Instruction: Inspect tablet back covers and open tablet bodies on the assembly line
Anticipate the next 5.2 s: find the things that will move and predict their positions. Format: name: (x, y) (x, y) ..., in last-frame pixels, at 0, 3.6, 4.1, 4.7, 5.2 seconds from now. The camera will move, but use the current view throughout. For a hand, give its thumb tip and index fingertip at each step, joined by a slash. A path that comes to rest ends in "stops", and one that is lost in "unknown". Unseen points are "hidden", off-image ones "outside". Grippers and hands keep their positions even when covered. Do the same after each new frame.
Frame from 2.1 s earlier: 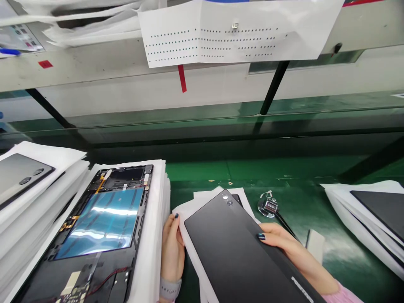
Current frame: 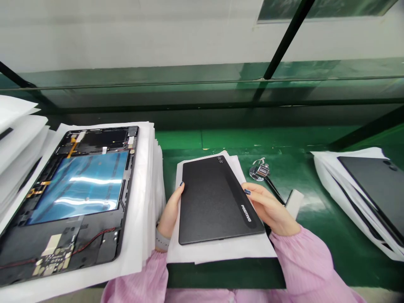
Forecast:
white foam sheet: (218, 248) (220, 149) (211, 157) (210, 159) (178, 194)
right hand: (241, 192)/(241, 195) (268, 237)/(232, 190) (268, 246)/(232, 210) (271, 251)/(234, 212) (241, 184)/(245, 180)

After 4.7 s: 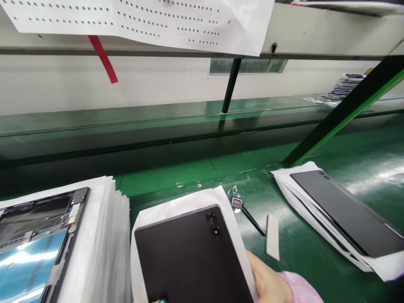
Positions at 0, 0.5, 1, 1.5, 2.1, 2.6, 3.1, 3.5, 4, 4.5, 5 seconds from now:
dark grey tablet back cover: (189, 263) (190, 259) (189, 246) (184, 255) (174, 247) (175, 247) (183, 255) (184, 253) (183, 252) (185, 259) (187, 256)
white foam sheet: (180, 206) (146, 262) outside outside outside outside outside outside outside outside outside
right hand: outside/(213, 273) (215, 230)/(220, 221) (221, 238)/(212, 225) (217, 278)/(196, 289) (202, 286)/(196, 293) (197, 296)/(194, 299) (216, 235)/(212, 237) (216, 246)/(213, 249) (215, 249)/(212, 242) (215, 241)/(209, 225) (214, 237)/(213, 242)

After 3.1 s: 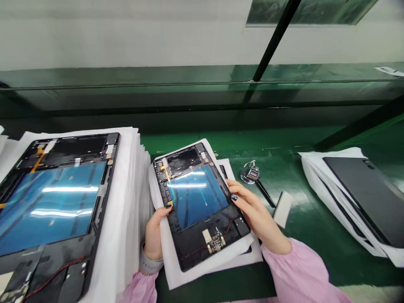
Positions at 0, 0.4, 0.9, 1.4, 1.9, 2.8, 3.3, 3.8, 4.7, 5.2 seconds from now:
dark grey tablet back cover: (198, 204) (200, 202) (198, 201) (201, 206) (202, 204) (206, 200) (206, 200) (210, 208) (215, 216) (214, 214)
white foam sheet: (170, 248) (168, 247) (167, 243) (168, 244) (173, 241) (182, 236) (182, 238) (181, 253) (172, 226) (253, 216)
left hand: (171, 207)/(174, 204) (168, 200)/(181, 190) (168, 198)/(182, 185) (174, 197)/(184, 179) (172, 199)/(186, 200) (183, 211)/(182, 192) (183, 209)/(182, 191) (184, 216)/(178, 195) (185, 221)/(180, 200) (191, 215)/(185, 194)
right hand: (231, 194)/(226, 196) (233, 201)/(228, 204) (231, 204)/(227, 199) (231, 198)/(225, 185) (229, 196)/(226, 200) (232, 190)/(227, 193) (231, 192)/(227, 196) (237, 194)/(229, 189) (245, 201)/(234, 187) (241, 203)/(232, 190)

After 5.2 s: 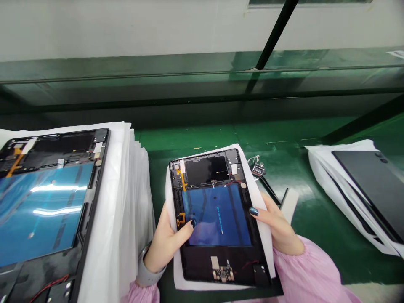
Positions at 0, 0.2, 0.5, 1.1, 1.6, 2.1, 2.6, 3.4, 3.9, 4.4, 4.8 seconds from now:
dark grey tablet back cover: (217, 216) (216, 215) (212, 218) (212, 217) (212, 216) (212, 216) (211, 217) (210, 216) (213, 224) (216, 228) (214, 220)
white foam sheet: (260, 219) (259, 220) (255, 224) (255, 224) (253, 224) (254, 225) (253, 225) (253, 223) (256, 204) (266, 206) (255, 198)
left hand: (192, 217)/(186, 194) (195, 214)/(187, 191) (193, 210)/(185, 187) (195, 213)/(185, 187) (193, 209)/(185, 186) (193, 211)/(185, 187) (191, 209)/(181, 182) (189, 213)/(182, 189) (187, 224)/(178, 198) (188, 227)/(178, 201) (188, 222)/(179, 196)
right hand: (246, 205)/(236, 189) (243, 206)/(233, 191) (239, 208)/(229, 193) (241, 207)/(229, 192) (238, 207)/(229, 193) (239, 207)/(228, 190) (238, 207)/(227, 192) (239, 206)/(228, 191) (247, 208)/(237, 190) (257, 224)/(245, 202) (247, 205)/(237, 190)

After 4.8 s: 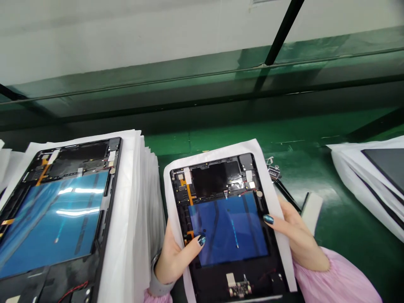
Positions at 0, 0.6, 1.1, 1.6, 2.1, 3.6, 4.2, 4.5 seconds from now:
dark grey tablet back cover: (227, 229) (226, 225) (223, 225) (227, 219) (227, 215) stops
white foam sheet: (273, 206) (275, 225) (276, 224) (199, 252) (199, 251) (198, 263) stops
left hand: (200, 230)/(190, 201) (199, 228)/(189, 200) (201, 223)/(187, 194) (192, 203)/(179, 181) (193, 205)/(184, 181) (191, 207)/(196, 207) (193, 213)/(195, 217) (192, 214)/(195, 219)
right hand: (263, 213)/(251, 195) (258, 207)/(245, 188) (259, 199)/(249, 190) (254, 195)/(248, 172) (250, 193)/(243, 173) (270, 181)/(270, 168) (273, 183)/(263, 172) (273, 183)/(263, 179)

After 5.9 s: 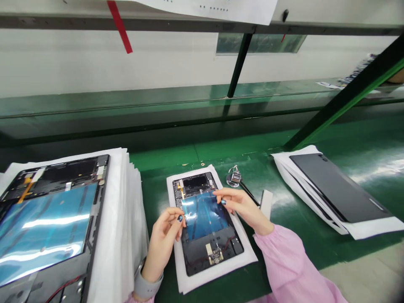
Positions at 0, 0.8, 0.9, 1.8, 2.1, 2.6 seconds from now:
left hand: (180, 216)/(183, 218) (189, 223)/(189, 222) (189, 222)/(189, 222) (188, 221)/(188, 222) (188, 221)/(188, 224) (189, 222)/(187, 225)
right hand: (220, 204)/(213, 196) (206, 249)/(185, 216) (205, 248)/(185, 216) (204, 243)/(183, 217) stops

